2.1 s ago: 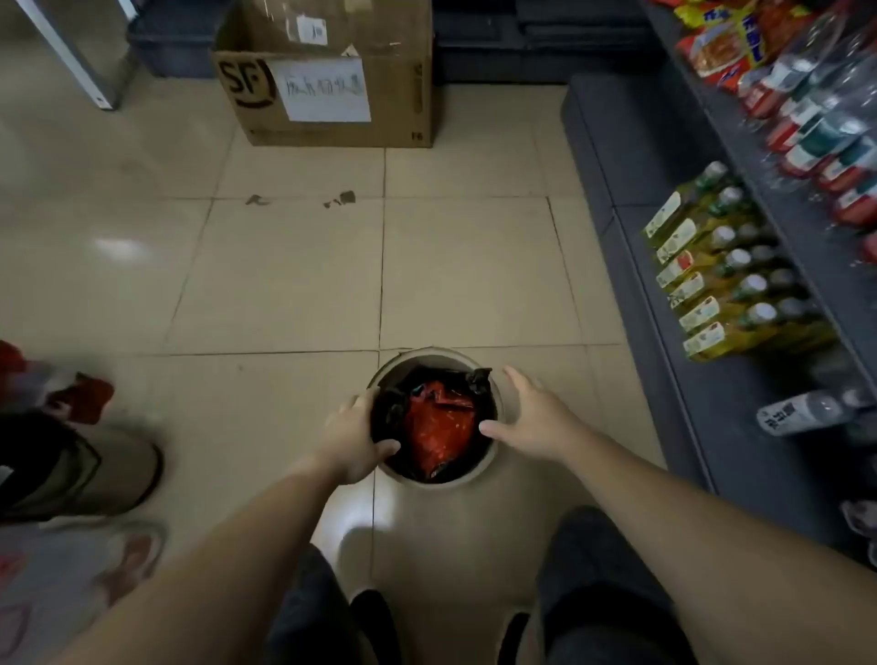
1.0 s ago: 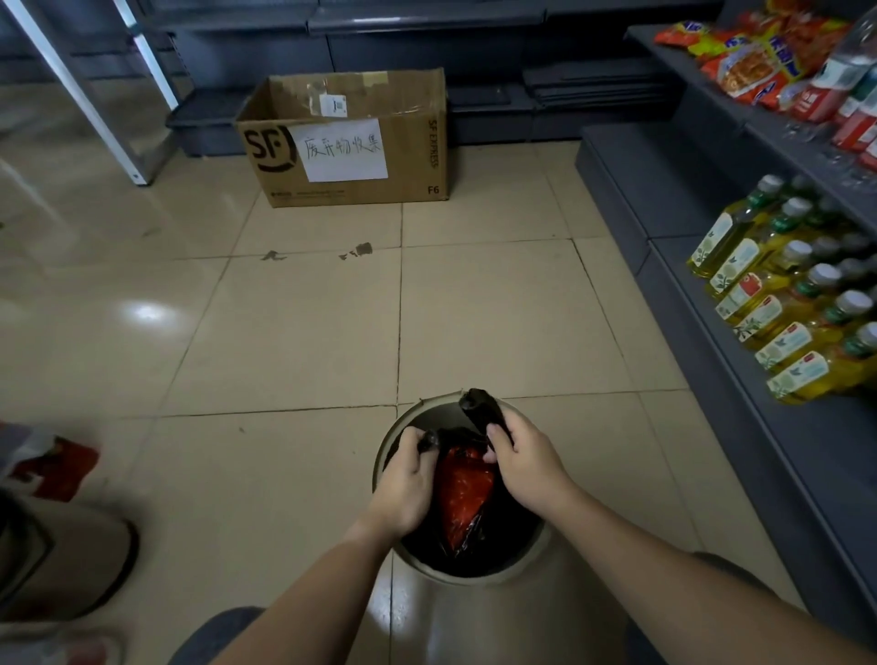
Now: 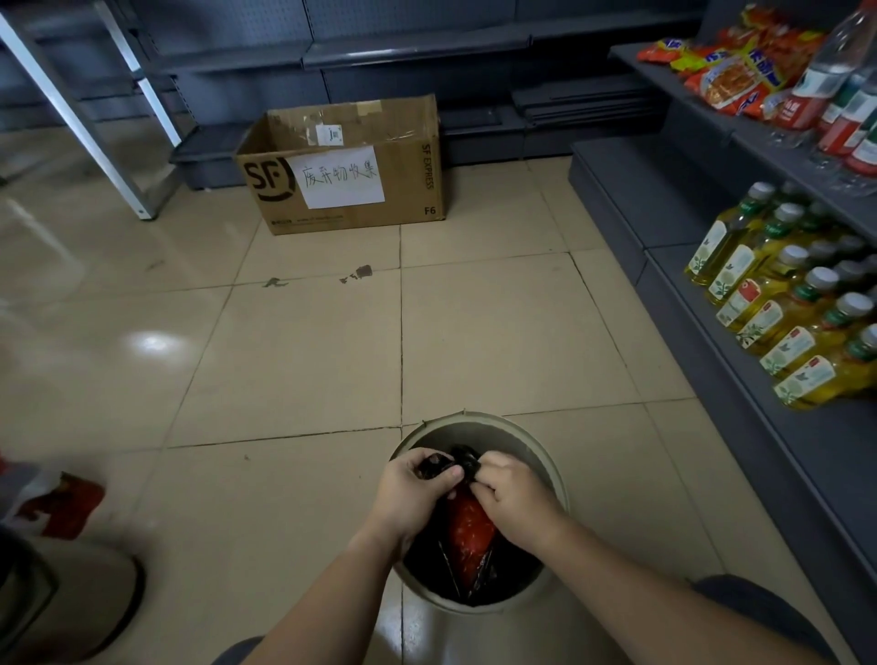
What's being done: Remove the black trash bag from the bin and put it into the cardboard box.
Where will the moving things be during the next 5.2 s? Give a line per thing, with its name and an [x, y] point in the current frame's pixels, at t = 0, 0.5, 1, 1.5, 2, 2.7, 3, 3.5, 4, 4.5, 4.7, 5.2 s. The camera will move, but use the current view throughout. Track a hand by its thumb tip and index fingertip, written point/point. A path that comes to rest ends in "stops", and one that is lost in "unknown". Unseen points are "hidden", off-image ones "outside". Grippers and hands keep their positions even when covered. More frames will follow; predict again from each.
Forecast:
left hand: [461, 473]/[456, 471] [458, 475]/[454, 489] [451, 470]/[450, 484] [452, 467]/[454, 487] [443, 433]/[445, 438] [455, 432]/[451, 436] [464, 503]/[480, 455] [457, 491]/[474, 431] [460, 490]/[465, 434] [392, 477]/[383, 448] [387, 499]/[383, 455] [385, 503]/[382, 460]
right hand: [471, 480]/[472, 489] [468, 480]/[453, 462] [467, 477]/[469, 457] [466, 488]/[464, 484] [493, 542]/[492, 550] [494, 556]/[493, 551] [482, 492]/[480, 487] [451, 507]/[459, 435] [452, 484]/[453, 486] [456, 484]/[458, 492] [458, 482]/[462, 487] [456, 450]/[465, 460]

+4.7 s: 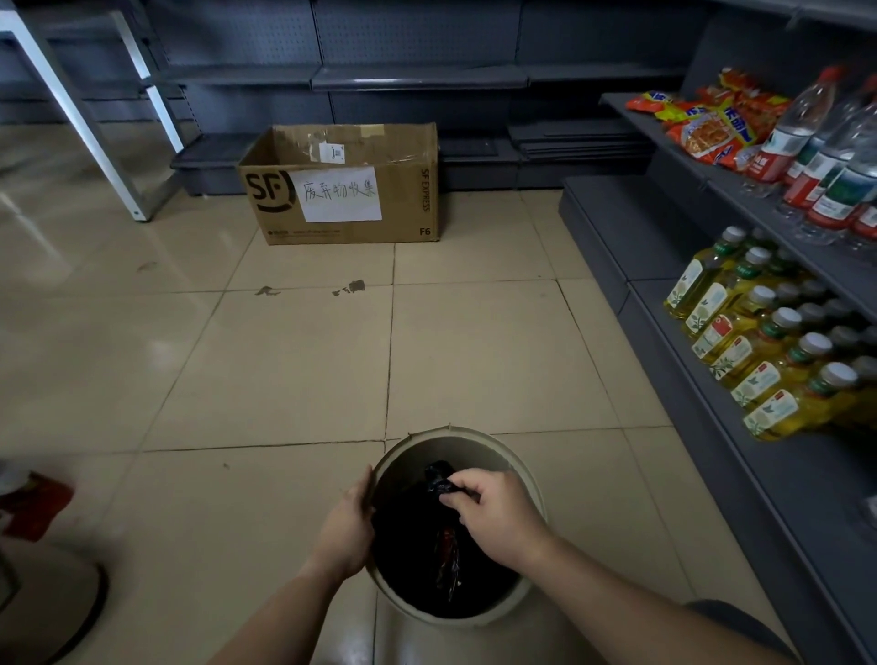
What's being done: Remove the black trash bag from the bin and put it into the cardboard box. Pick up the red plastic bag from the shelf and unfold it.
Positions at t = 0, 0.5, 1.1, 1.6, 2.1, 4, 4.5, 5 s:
black trash bag: [444, 544] [439, 528] outside hidden outside [353, 116] outside hidden
left hand: [369, 509]/[368, 465] [367, 513]/[366, 471] [287, 316]/[283, 324] outside outside [346, 149]/[347, 162] outside outside
right hand: [441, 493]/[444, 499] [441, 461]/[450, 471] [419, 57]/[419, 78] unknown

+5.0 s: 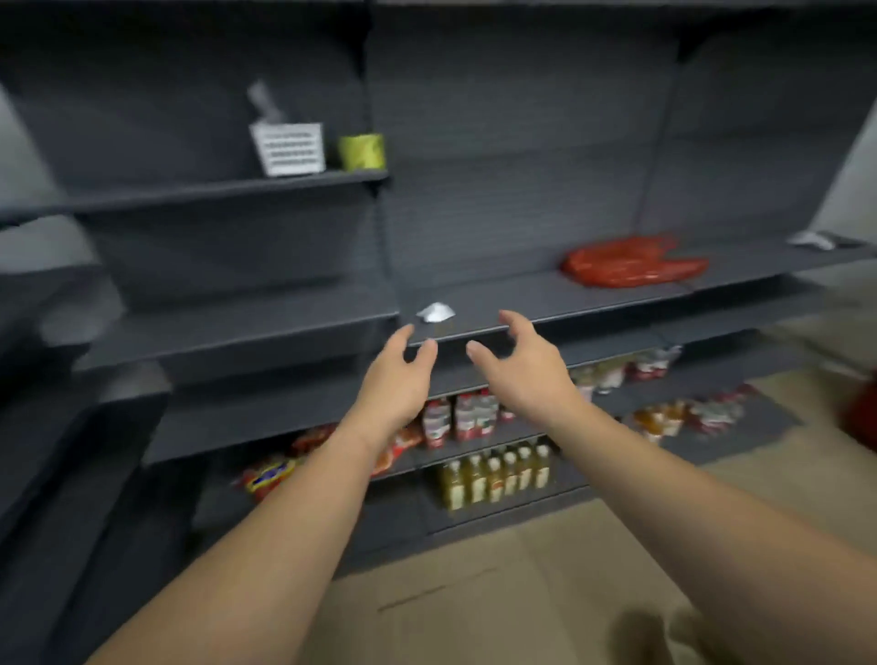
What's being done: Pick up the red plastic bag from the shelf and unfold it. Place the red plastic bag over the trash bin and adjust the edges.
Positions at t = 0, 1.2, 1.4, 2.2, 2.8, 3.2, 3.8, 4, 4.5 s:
red plastic bag: [628, 263] [628, 263] [638, 271] [636, 291] [677, 265] [762, 286] [874, 475] [864, 524] [798, 590]
left hand: [430, 335]/[411, 317] [673, 232]/[662, 226] [672, 230]/[664, 226] [668, 241]/[668, 239] [758, 205]/[742, 213] [858, 206]/[843, 221] outside outside [787, 513]/[795, 521]
right hand: [470, 342]/[500, 311] [707, 249]/[728, 250] [699, 247]/[714, 253] [705, 255]/[712, 255] [759, 232]/[754, 240] [872, 234]/[868, 247] outside outside outside

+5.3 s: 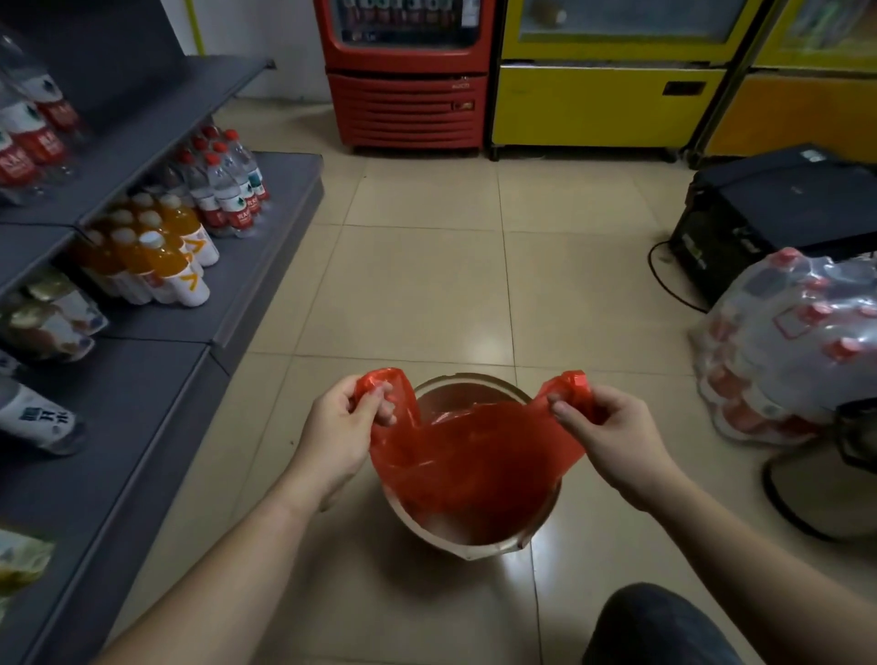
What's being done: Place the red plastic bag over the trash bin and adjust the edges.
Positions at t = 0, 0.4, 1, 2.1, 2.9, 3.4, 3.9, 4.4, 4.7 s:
red plastic bag: [474, 459] [485, 471] [477, 469] [468, 442] [468, 441] [473, 462] [475, 513] stops
left hand: [374, 385]/[391, 387] [402, 413]/[372, 378] [407, 412]/[419, 407] [409, 375]/[397, 386] [391, 398]/[402, 393] [384, 465]/[392, 464] [373, 545]/[364, 552] [362, 540]/[357, 552] [360, 543]/[356, 551]
right hand: [554, 408]/[548, 403] [564, 401]/[583, 395] [541, 403]/[534, 400] [533, 384]/[533, 385] [560, 407]/[542, 394] [557, 464]/[558, 459] [585, 533]/[574, 531] [593, 532]/[577, 525] [589, 541]/[570, 525]

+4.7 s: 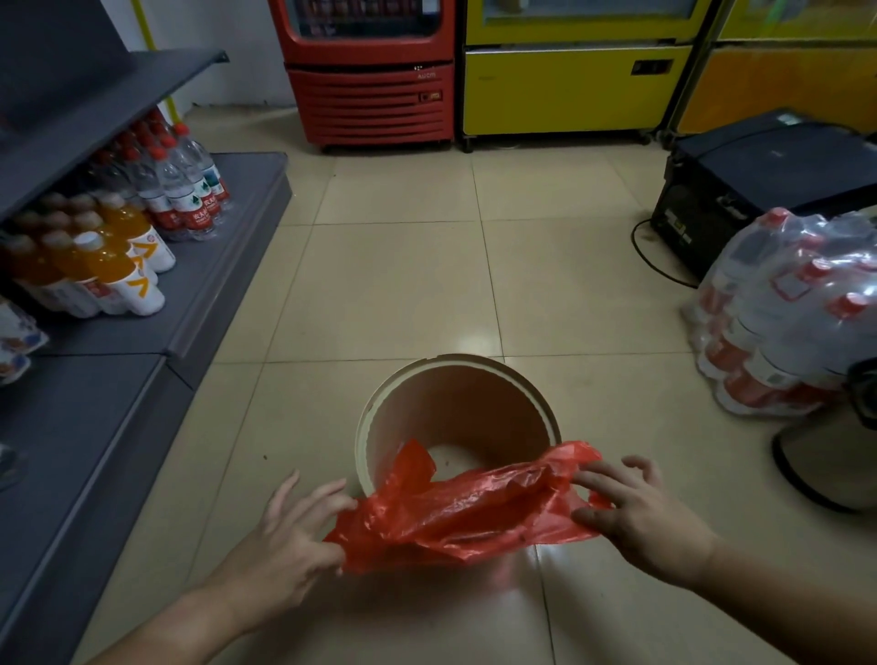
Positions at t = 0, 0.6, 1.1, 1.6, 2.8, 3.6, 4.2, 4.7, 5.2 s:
red plastic bag: [463, 510] [465, 492] [475, 491] [479, 499] [461, 457] [456, 454] [458, 449] [463, 474] [464, 473]
left hand: [336, 563]/[331, 572] [372, 514]/[345, 490] [391, 545]/[342, 456] [373, 574]/[354, 472] [356, 415]/[359, 423] [397, 392]/[394, 381] [389, 376]/[382, 385] [386, 380]/[386, 390] [403, 389]/[399, 388]
right hand: [601, 536]/[578, 519] [570, 451]/[573, 425] [566, 487]/[592, 413] [591, 531]/[573, 461] [550, 391]/[546, 398] [524, 385]/[529, 376] [523, 362]/[526, 367] [517, 374]/[520, 380] [503, 382]/[511, 383]

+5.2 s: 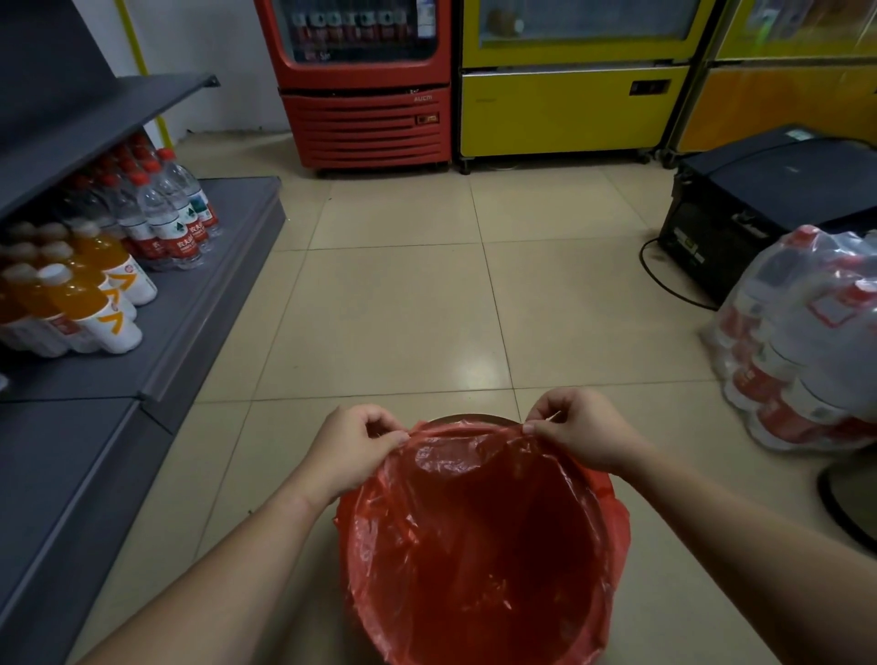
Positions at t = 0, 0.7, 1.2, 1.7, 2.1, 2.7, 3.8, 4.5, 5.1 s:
left hand: [406, 441]/[402, 440] [409, 433]/[405, 446] [370, 497]/[367, 516] [360, 500]/[356, 516] [361, 508]/[349, 527] [337, 495]/[324, 482] [355, 514]/[356, 527] [414, 447]/[405, 452] [416, 447]/[414, 455]
right hand: [524, 431]/[533, 432] [524, 436]/[529, 444] [574, 474]/[573, 476] [587, 495]/[579, 503] [595, 485]/[602, 507] [597, 476]/[606, 492] [596, 494]/[598, 520] [544, 442]/[552, 460] [533, 438]/[540, 454]

